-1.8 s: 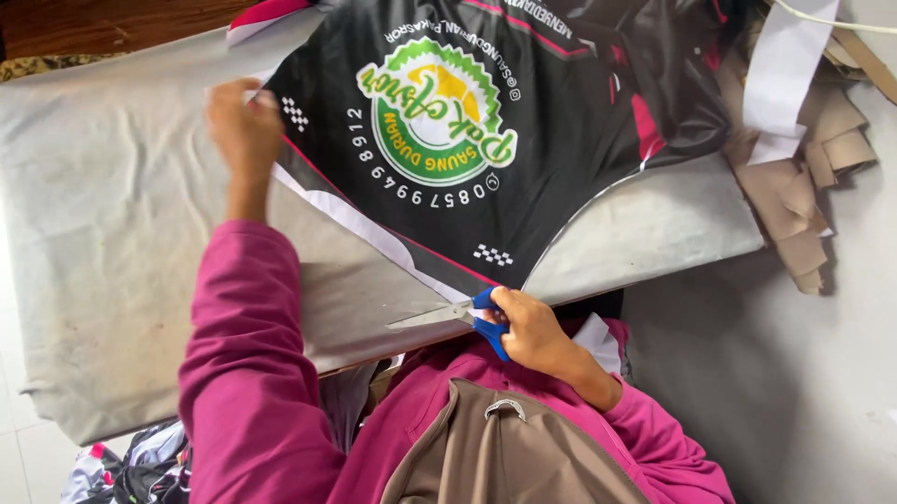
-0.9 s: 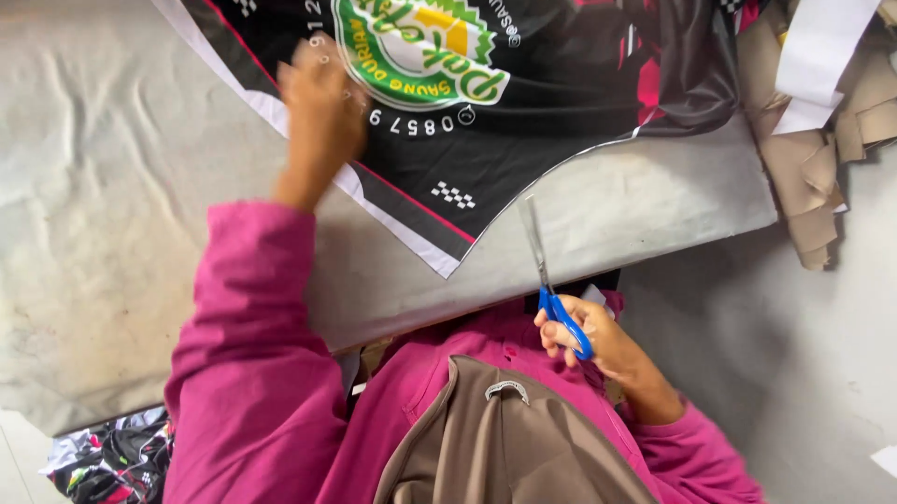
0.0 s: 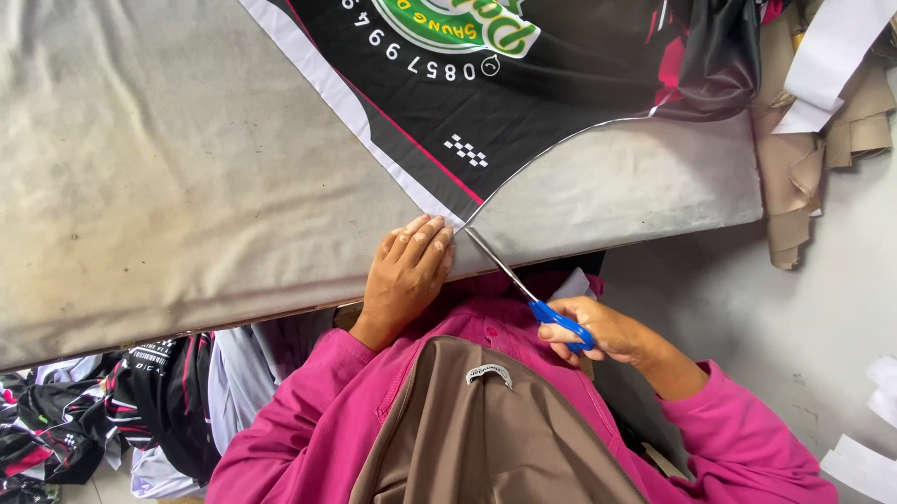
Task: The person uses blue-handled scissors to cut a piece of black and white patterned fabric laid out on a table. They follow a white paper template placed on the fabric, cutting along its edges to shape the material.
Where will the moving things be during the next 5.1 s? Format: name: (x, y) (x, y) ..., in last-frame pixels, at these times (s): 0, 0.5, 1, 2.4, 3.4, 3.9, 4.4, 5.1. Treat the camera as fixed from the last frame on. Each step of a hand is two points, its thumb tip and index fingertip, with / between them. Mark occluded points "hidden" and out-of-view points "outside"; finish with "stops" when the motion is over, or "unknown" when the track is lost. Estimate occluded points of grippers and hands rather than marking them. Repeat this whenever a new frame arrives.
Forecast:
blue-handled scissors: (534, 301) (519, 289) (522, 286) (503, 269) (495, 261) (481, 253) (472, 244) (465, 236)
left hand: (451, 245)/(453, 229) (450, 248)/(450, 235) (446, 248)/(447, 235) (439, 232)/(434, 233) (434, 232)/(431, 235) (429, 232)/(428, 235) stops
right hand: (536, 332)/(547, 338) (517, 321)/(534, 327) (518, 319)/(544, 324) (502, 299)/(519, 305) (491, 292)/(515, 297) (477, 282)/(498, 288) (469, 273)/(492, 280) (462, 266)/(489, 272)

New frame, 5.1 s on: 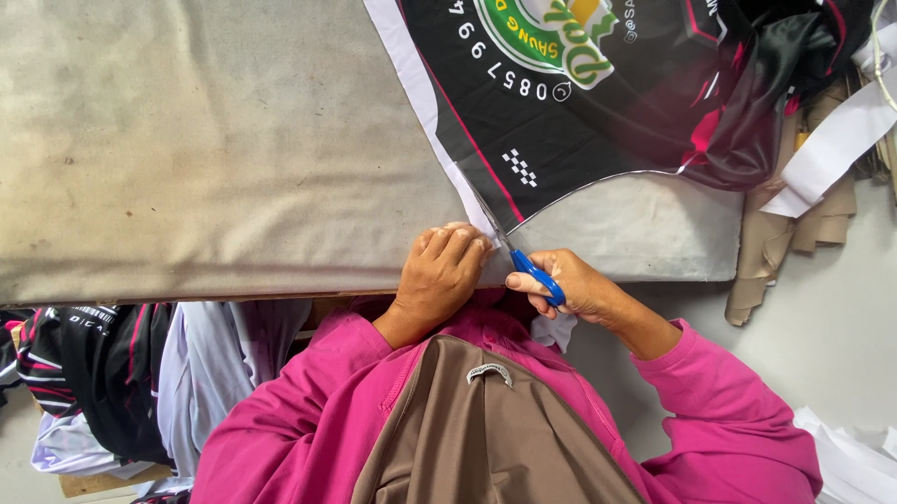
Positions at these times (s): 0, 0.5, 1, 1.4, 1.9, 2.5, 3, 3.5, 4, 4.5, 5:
blue-handled scissors: (512, 251) (507, 243) (502, 235) (497, 227) (493, 222) (490, 217) (627, 178) (707, 117) (768, 163) (586, 329) (536, 313)
black printed jersey fabric: (580, 84) (580, 84) (580, 84) (580, 84) (580, 84) (580, 84) (580, 84) (607, 38) (619, 102) (605, 103) (605, 103)
white fabric edge strip: hidden hidden hidden hidden hidden hidden (371, 160) (371, 160) (371, 160) (492, 220) (495, 166)
left hand: (486, 246)/(483, 247) (487, 245)/(483, 246) (483, 244)/(480, 247) (481, 246)/(480, 246) (477, 247)/(478, 249) (480, 250)/(479, 250) (418, 229)/(411, 221) (527, 243)/(522, 244) (608, 304)/(606, 300) (510, 243)/(510, 226) (519, 241)/(532, 204)
right hand: (504, 280)/(528, 290) (501, 271)/(526, 283) (496, 263)/(520, 276) (489, 257)/(512, 269) (484, 250)/(506, 261) (481, 243)/(506, 256) (611, 218)/(628, 218) (709, 156)/(729, 149) (766, 182)/(781, 183) (594, 362)/(576, 360) (532, 341)/(521, 356)

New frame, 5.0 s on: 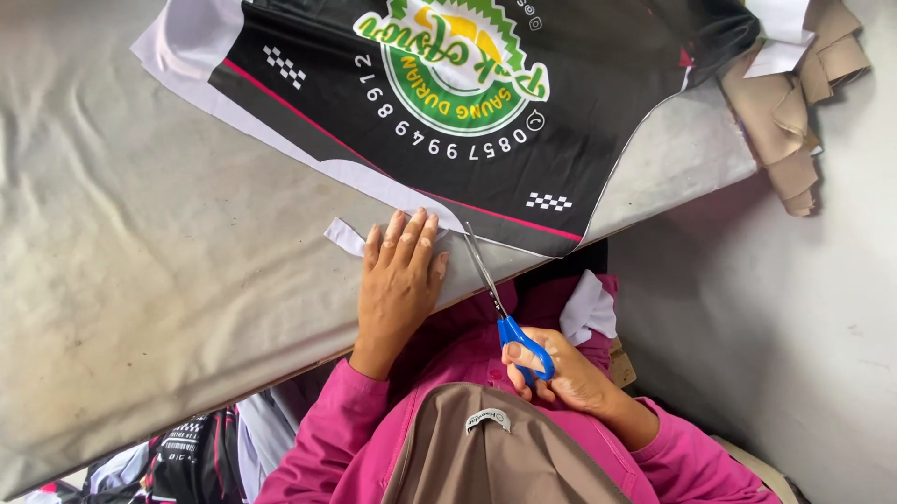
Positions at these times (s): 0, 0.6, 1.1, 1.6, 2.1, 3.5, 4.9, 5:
blue-handled scissors: (502, 314) (492, 311) (493, 307) (493, 298) (498, 292) (524, 266) (495, 239) (496, 239)
right hand: (504, 344)/(506, 362) (485, 342)/(499, 361) (486, 339)/(498, 357) (486, 328)/(501, 342) (494, 325)/(508, 337) (525, 300)/(552, 300) (499, 274)/(522, 269) (500, 274)/(524, 270)

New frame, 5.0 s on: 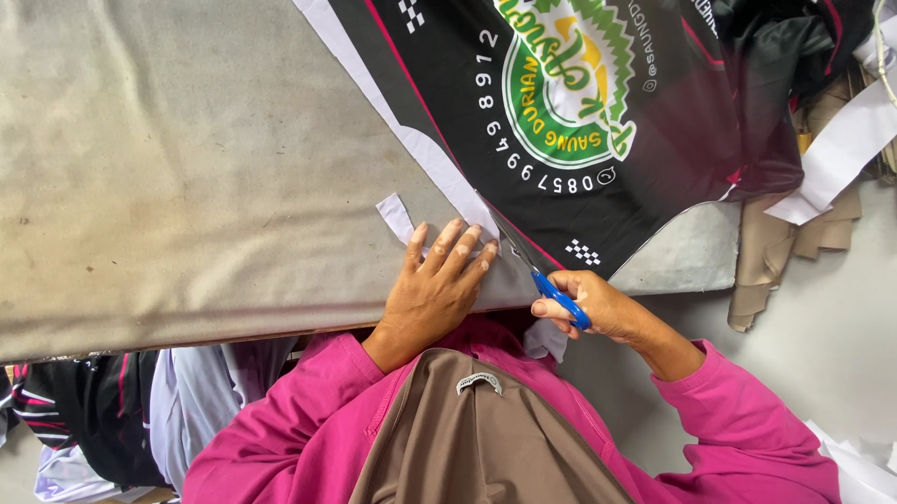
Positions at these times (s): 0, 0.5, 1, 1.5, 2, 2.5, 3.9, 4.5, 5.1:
blue-handled scissors: (535, 274) (528, 266) (524, 259) (521, 254) (513, 248) (507, 245) (509, 237) (509, 229) (507, 218)
white fabric edge strip: (462, 196) (462, 196) (462, 196) (462, 196) (462, 196) (462, 196) (478, 224) stops
left hand: (476, 276)/(499, 245) (476, 275)/(496, 246) (474, 276)/(495, 246) (475, 276)/(495, 245) (475, 277)/(494, 246) (475, 277)/(492, 246) (500, 297)/(516, 283) (494, 292)/(509, 279) (491, 288)/(506, 278)
right hand: (529, 309)/(550, 313) (522, 299)/(540, 304) (519, 293)/(539, 299) (514, 286)/(537, 291) (505, 278)/(527, 285) (501, 275)/(520, 280) (504, 270)/(525, 276) (504, 265)/(530, 266) (508, 252)/(532, 247)

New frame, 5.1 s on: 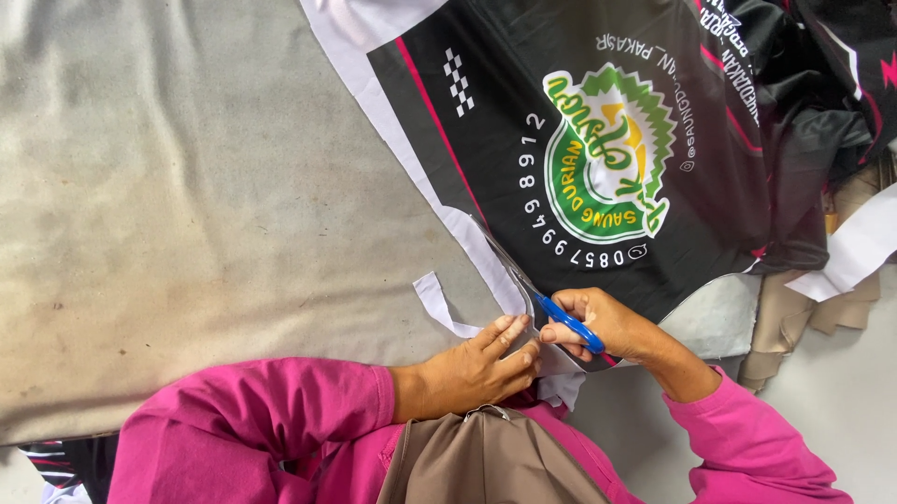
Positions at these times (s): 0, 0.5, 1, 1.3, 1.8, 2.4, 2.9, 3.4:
blue-handled scissors: (540, 298) (541, 281) (549, 258) (556, 243) (545, 232) (564, 252) (667, 324) (655, 305)
white fabric edge strip: (510, 298) (509, 298) (508, 297) (508, 297) (510, 295) (509, 307) (520, 375) (546, 386)
left hand: (522, 372)/(537, 363) (515, 368)/(533, 363) (508, 367)/(532, 363) (509, 368)/(534, 360) (509, 364)/(535, 359) (509, 380)/(530, 370) (540, 460)/(550, 464) (533, 330)/(545, 275)
right hand: (539, 334)/(563, 331) (543, 320)/(570, 314) (554, 301)/(585, 284) (567, 283)/(596, 265) (561, 273)/(595, 249) (568, 302)/(600, 288) (620, 345)/(648, 350) (644, 339)/(660, 331)

